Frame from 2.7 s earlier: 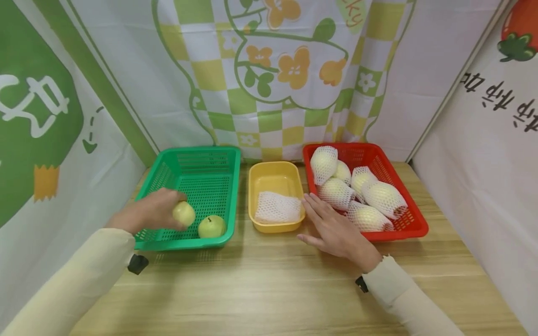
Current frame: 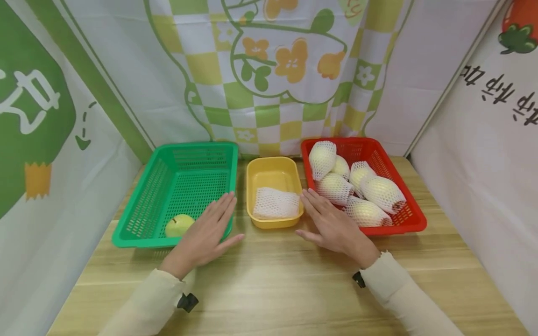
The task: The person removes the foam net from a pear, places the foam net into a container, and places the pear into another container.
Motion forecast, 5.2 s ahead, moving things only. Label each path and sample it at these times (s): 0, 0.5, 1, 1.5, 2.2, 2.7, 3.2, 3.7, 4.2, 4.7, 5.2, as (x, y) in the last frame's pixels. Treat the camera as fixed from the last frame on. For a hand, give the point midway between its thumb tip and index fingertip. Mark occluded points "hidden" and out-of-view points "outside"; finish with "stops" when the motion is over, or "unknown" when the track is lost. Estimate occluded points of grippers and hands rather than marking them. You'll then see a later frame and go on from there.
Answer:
yellow-green pear: (383, 192) (383, 192) (383, 192) (375, 188) (372, 188) (371, 189) (368, 179) (343, 182) (301, 215) (280, 247) (271, 259)
white foam net: (385, 193) (385, 193) (385, 193) (374, 187) (370, 187) (369, 188) (366, 178) (341, 181) (298, 213) (277, 246) (268, 260)
right hand: (292, 213) (292, 212) (326, 185) (362, 184) (358, 190) (358, 189) (355, 180) (329, 180) (288, 212) (267, 245) (259, 258)

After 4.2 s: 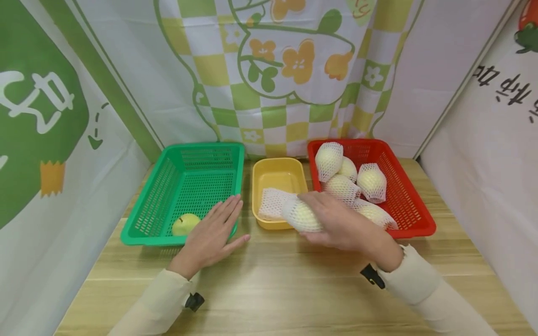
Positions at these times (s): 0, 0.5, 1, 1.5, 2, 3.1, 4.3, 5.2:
yellow-green pear: (306, 217) (285, 248) (275, 260) (282, 257) (282, 257) (285, 257) (275, 258) (257, 260)
white foam net: (303, 215) (281, 247) (272, 261) (279, 257) (280, 257) (287, 256) (282, 258) (296, 254)
right hand: (292, 213) (271, 245) (263, 259) (274, 251) (278, 253) (275, 252) (278, 258) (297, 255)

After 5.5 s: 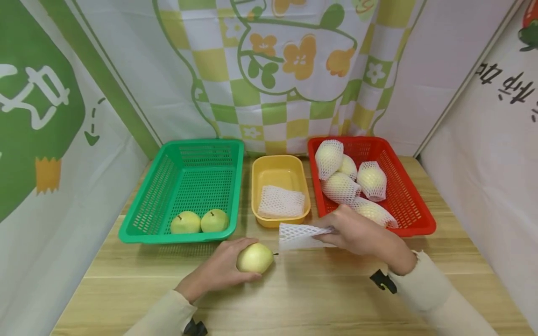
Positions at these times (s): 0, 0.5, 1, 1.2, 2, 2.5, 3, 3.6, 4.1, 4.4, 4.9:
yellow-green pear: (256, 259) (257, 259) (257, 260) (257, 260) (256, 260) (256, 260) (256, 260) (256, 260) (256, 261) (254, 265) (246, 265)
white foam net: (303, 236) (281, 197) (273, 183) (270, 182) (270, 198) (270, 200) (271, 201) (280, 203) stops
left hand: (253, 254) (253, 255) (253, 255) (253, 255) (253, 255) (254, 255) (254, 255) (254, 256) (253, 256) (252, 260) (243, 260)
right hand: (303, 237) (281, 202) (279, 189) (278, 187) (274, 201) (271, 207) (271, 205) (286, 198) (297, 210) stops

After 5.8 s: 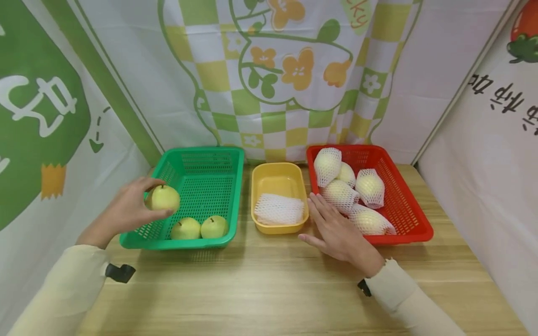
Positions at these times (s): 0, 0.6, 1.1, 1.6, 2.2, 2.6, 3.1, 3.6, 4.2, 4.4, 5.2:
yellow-green pear: (164, 201) (169, 212) (169, 217) stops
yellow-green pear: (368, 222) (368, 222) (368, 222) (368, 222) (368, 222) (368, 222) (368, 222) (367, 220) (366, 218) (363, 218) (366, 204)
white foam net: (371, 222) (371, 222) (371, 222) (371, 222) (371, 222) (371, 222) (371, 222) (366, 220) (361, 218) (360, 218) (363, 204)
left hand: (165, 198) (169, 210) (168, 215) (167, 210) (201, 191) (232, 208) (240, 219) unknown

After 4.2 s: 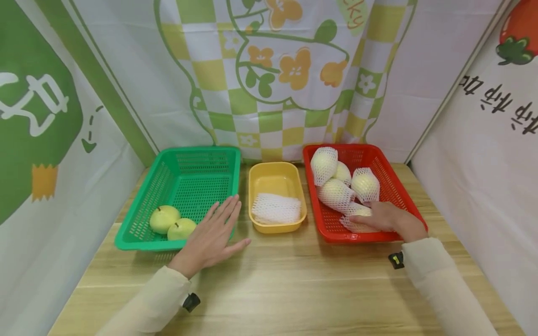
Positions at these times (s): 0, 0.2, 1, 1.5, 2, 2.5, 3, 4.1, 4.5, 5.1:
yellow-green pear: (362, 217) (360, 216) (363, 202) (359, 190) (330, 202) (291, 238) (283, 251) (284, 262) stops
white foam net: (358, 217) (357, 216) (360, 202) (356, 189) (325, 200) (286, 237) (278, 249) (278, 261) (282, 259) (283, 260)
right hand: (348, 213) (345, 215) (355, 209) (349, 197) (316, 206) (281, 236) (273, 249) (274, 258) stops

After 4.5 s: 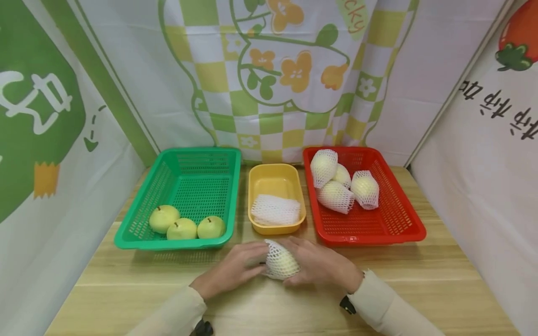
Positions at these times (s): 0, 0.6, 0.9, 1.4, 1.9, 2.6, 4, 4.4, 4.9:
yellow-green pear: (284, 262) (284, 262) (284, 262) (279, 258) (275, 259) (260, 259) stops
white foam net: (281, 260) (281, 260) (281, 260) (280, 257) (280, 259) (279, 258) (272, 201) (266, 196) (265, 204)
left hand: (265, 258) (267, 260) (270, 258) (266, 255) (266, 258) (257, 256) stops
right hand: (272, 258) (273, 256) (273, 252) (273, 254) (270, 259) (275, 261) (280, 204) (274, 195) (268, 207)

